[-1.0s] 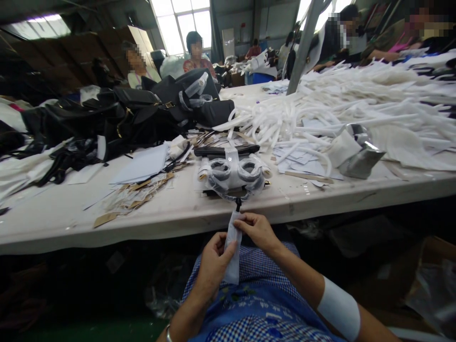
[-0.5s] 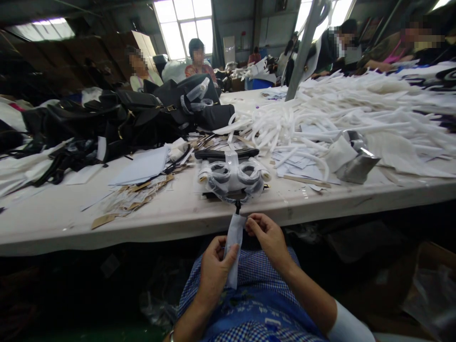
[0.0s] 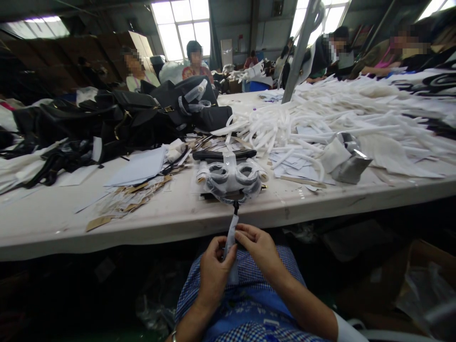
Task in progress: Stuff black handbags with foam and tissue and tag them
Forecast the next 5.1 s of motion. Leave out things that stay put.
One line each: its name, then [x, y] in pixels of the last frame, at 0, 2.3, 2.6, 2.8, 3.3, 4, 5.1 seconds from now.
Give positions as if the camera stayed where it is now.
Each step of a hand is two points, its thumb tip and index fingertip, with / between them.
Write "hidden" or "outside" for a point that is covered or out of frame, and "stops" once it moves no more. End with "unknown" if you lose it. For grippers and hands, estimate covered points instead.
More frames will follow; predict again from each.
small piece of clear tape: hidden [363, 169] [320, 197] [264, 221] [235, 226] hidden hidden
right hand: [234, 232]/[233, 226] [362, 167]/[366, 172] [326, 195]/[326, 199] [271, 225]/[270, 229] [233, 227]/[237, 237] [236, 231]/[233, 234] [235, 226]/[231, 220]

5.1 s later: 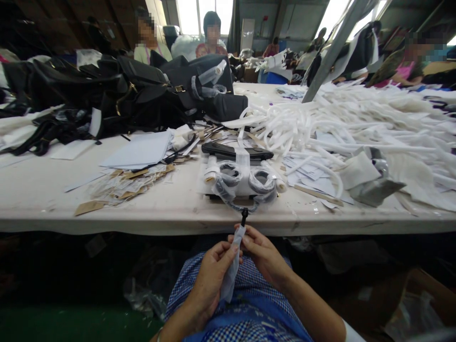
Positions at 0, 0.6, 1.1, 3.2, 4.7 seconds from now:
white tissue wrap: [233, 260] [237, 241] [235, 258] hidden [245, 244]
brown hang tag with string: hidden hidden hidden [168, 129] [258, 194]
left hand: [240, 246]/[240, 252] [240, 246]/[241, 247] [240, 249]/[242, 249] [159, 115]/[158, 121] [252, 188]/[242, 171]
right hand: [243, 239]/[237, 229] [233, 240]/[236, 222] [244, 240]/[234, 226] unknown

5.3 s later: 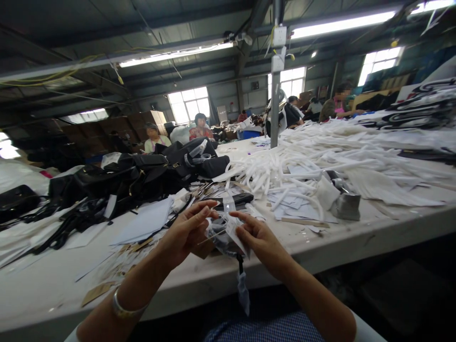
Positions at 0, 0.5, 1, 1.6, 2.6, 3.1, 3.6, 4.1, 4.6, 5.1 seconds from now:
brown hang tag with string: [235, 234] [235, 259] [249, 300] outside hidden hidden hidden [248, 285] [255, 267] [259, 259]
left hand: [211, 210]/[215, 204] [225, 205]/[224, 196] [256, 253]/[256, 247] [236, 275]/[240, 274] [241, 244]/[248, 249] unknown
right hand: [235, 227]/[229, 215] [232, 249]/[229, 228] [250, 268]/[244, 248] [257, 293]/[252, 301] [246, 261]/[245, 259] [243, 259]/[245, 257] [244, 260]/[246, 260] [247, 275]/[240, 256] [255, 274]/[249, 258] [263, 265]/[261, 260]

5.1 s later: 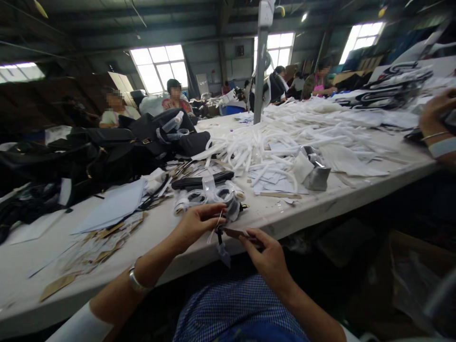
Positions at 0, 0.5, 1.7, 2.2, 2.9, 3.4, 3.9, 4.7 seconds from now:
brown hang tag with string: [236, 234] [234, 222] [225, 274] hidden hidden hidden hidden hidden
left hand: [226, 221]/[226, 207] [227, 231]/[233, 209] [224, 283]/[232, 279] [161, 227]/[165, 217] [168, 195]/[178, 179] [175, 195]/[183, 185] [166, 206]/[181, 190] [165, 232]/[171, 233]
right hand: [240, 239]/[238, 234] [227, 225]/[230, 215] [236, 229]/[235, 233] [241, 174]/[240, 172] [233, 181]/[221, 171] [232, 181]/[219, 176] [237, 187]/[221, 180] [222, 170]/[221, 173]

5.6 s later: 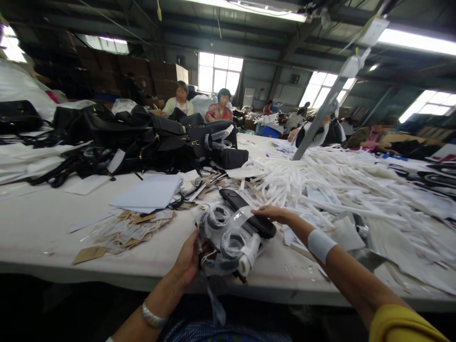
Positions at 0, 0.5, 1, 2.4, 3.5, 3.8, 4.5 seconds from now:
black handbag with wrapped handles: [234, 230] [232, 241] [235, 243] [235, 240] [241, 244] [239, 244] [236, 242]
left hand: [207, 230]/[213, 235] [217, 196]/[214, 202] unknown
right hand: [251, 211]/[256, 218] [263, 250]/[255, 255] [257, 285]/[253, 295] [257, 239]/[249, 224] [270, 231]/[269, 228] [268, 225]/[262, 235] [292, 249]/[281, 245]

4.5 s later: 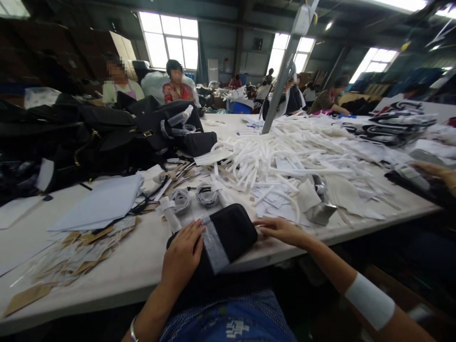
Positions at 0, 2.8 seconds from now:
black handbag with wrapped handles: [207, 231] [212, 222]
right hand: [259, 223]/[252, 221] [243, 221]/[243, 208]

